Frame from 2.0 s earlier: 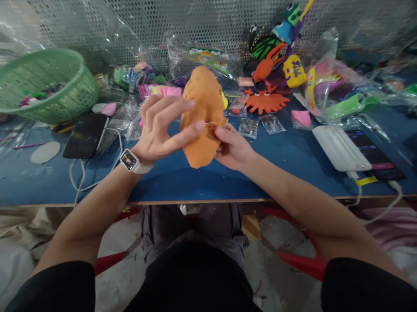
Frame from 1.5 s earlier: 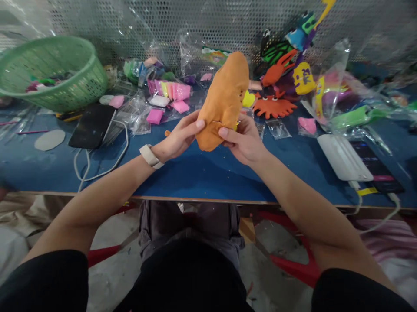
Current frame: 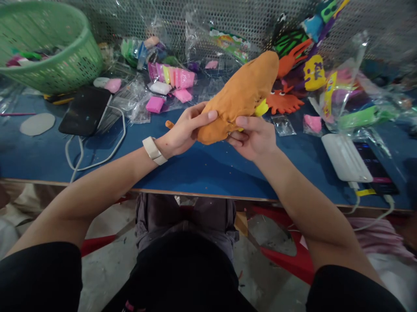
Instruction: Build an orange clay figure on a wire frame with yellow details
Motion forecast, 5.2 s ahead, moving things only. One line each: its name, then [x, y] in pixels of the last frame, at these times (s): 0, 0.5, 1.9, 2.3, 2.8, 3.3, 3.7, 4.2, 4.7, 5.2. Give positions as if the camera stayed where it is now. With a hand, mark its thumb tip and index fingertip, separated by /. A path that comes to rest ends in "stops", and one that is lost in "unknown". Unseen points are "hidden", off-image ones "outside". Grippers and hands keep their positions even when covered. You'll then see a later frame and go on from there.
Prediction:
left hand: [217, 110]/[224, 112] [217, 99]/[219, 108] [224, 120]/[220, 98] [225, 122]/[224, 102] [227, 125]/[223, 102] [220, 121]/[223, 105] [221, 120]/[221, 104] [223, 117]/[220, 109] [222, 122]/[220, 105] [225, 118]/[219, 105]
right hand: [227, 115]/[235, 115] [225, 110]/[236, 119] [227, 108]/[238, 111] [229, 107]/[240, 112] [224, 116]/[240, 113] [228, 111]/[238, 114] [228, 109]/[236, 116] [222, 116]/[233, 116] [228, 108]/[237, 113] [218, 114]/[233, 112]

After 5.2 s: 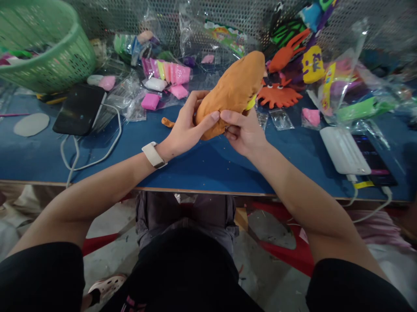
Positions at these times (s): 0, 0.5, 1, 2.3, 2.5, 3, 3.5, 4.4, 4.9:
orange clay figure: [231, 95] [231, 95] [230, 96] [213, 80] [214, 82] [212, 80] [219, 86] [225, 93] [227, 95]
small yellow clay piece: hidden hidden hidden [228, 103] [231, 104] [238, 114] [237, 116] [234, 120] [234, 121]
left hand: [220, 113]/[215, 100] [213, 104]/[215, 103] [215, 104]/[214, 102] [191, 85]/[201, 87] [194, 84]/[199, 92] [192, 86]/[197, 93] [201, 87]/[206, 98] [207, 90]/[213, 101] [207, 92]/[212, 104]
right hand: [213, 108]/[229, 107] [214, 104]/[229, 105] [211, 110]/[227, 106] [228, 90]/[227, 98] [228, 94]/[231, 101] [229, 94]/[233, 107] [214, 107]/[222, 108] [206, 120]/[222, 118] [205, 129]/[217, 121]

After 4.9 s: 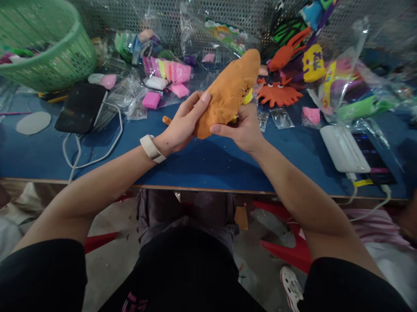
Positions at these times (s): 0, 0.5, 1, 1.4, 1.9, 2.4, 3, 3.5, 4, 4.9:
orange clay figure: [227, 94] [227, 94] [223, 92] [221, 92] [218, 86] [213, 81] [194, 77] [205, 77] [206, 80] [208, 82]
small yellow clay piece: [235, 119] [235, 118] [234, 117] [234, 116] [233, 115] [233, 115] [224, 108] [217, 107] [218, 109] [219, 112]
left hand: [208, 90]/[213, 102] [206, 89]/[217, 100] [205, 85]/[216, 99] [204, 81]/[215, 100] [200, 82]/[216, 93] [193, 78]/[211, 91] [175, 72]/[199, 91] [186, 77]/[200, 81] [189, 79]/[195, 89] [191, 79]/[194, 90]
right hand: [206, 127]/[218, 119] [207, 129]/[222, 115] [220, 105]/[222, 115] [218, 109]/[217, 113] [239, 85]/[227, 110] [236, 81]/[225, 104] [210, 109]/[223, 103] [210, 109]/[216, 98] [206, 113]/[218, 107] [206, 113]/[218, 111]

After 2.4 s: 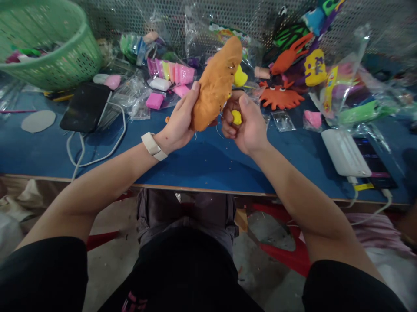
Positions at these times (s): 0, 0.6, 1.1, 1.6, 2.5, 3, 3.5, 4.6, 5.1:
orange clay figure: [217, 83] [199, 79] [209, 80] [210, 82] [212, 85] [207, 95] [198, 87] stops
small yellow clay piece: [237, 117] [227, 110] [220, 109] [221, 111] [222, 113] [221, 116] [217, 111] stops
left hand: [197, 79]/[214, 93] [179, 74]/[203, 92] [190, 79]/[204, 83] [194, 81]/[199, 91] [195, 81]/[198, 91] [193, 78]/[214, 100] [200, 82]/[208, 95] [201, 77]/[203, 93] [203, 80]/[206, 93]
right hand: [241, 84]/[228, 106] [213, 110]/[226, 105] [214, 111]/[220, 100] [210, 115]/[221, 109] [210, 114]/[221, 113] [212, 116]/[213, 116] [209, 120]/[211, 107] [208, 118]/[208, 112] [207, 117]/[209, 115]

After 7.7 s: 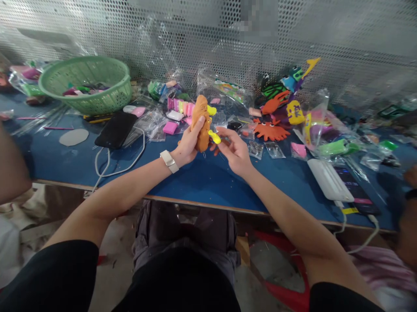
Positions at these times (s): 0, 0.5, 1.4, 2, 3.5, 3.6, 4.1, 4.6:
orange clay figure: [201, 123] [205, 125] [208, 125] stops
left hand: [202, 112]/[210, 121] [207, 116]/[211, 126] [212, 122]/[211, 126] stops
right hand: [217, 145]/[214, 130] [221, 141]/[215, 136] [216, 139]/[213, 138] [219, 141]/[211, 136] [215, 153]/[212, 141] stops

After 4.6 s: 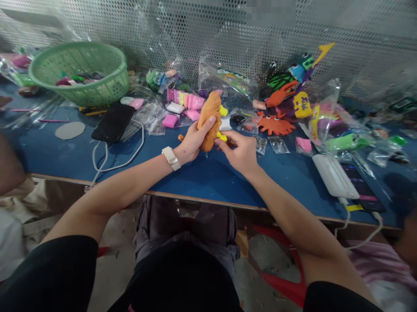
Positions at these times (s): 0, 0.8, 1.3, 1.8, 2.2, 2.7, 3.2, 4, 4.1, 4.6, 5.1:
left hand: [214, 116]/[215, 121] [210, 112]/[215, 119] [212, 112]/[214, 120] [212, 113]/[213, 121] [212, 115]/[214, 121] [211, 113]/[214, 121] [208, 108]/[213, 119] [211, 111]/[217, 126] [211, 112]/[218, 125] [212, 113]/[214, 121] [213, 114]/[217, 121]
right hand: [214, 139]/[213, 135] [213, 140]/[214, 130] [219, 133]/[215, 138] [216, 135]/[212, 140] [215, 138]/[213, 136] [216, 141]/[214, 134] [216, 136]/[222, 147] [221, 135]/[214, 130] [219, 137]/[212, 131] [215, 135]/[215, 139] [218, 136]/[218, 132]

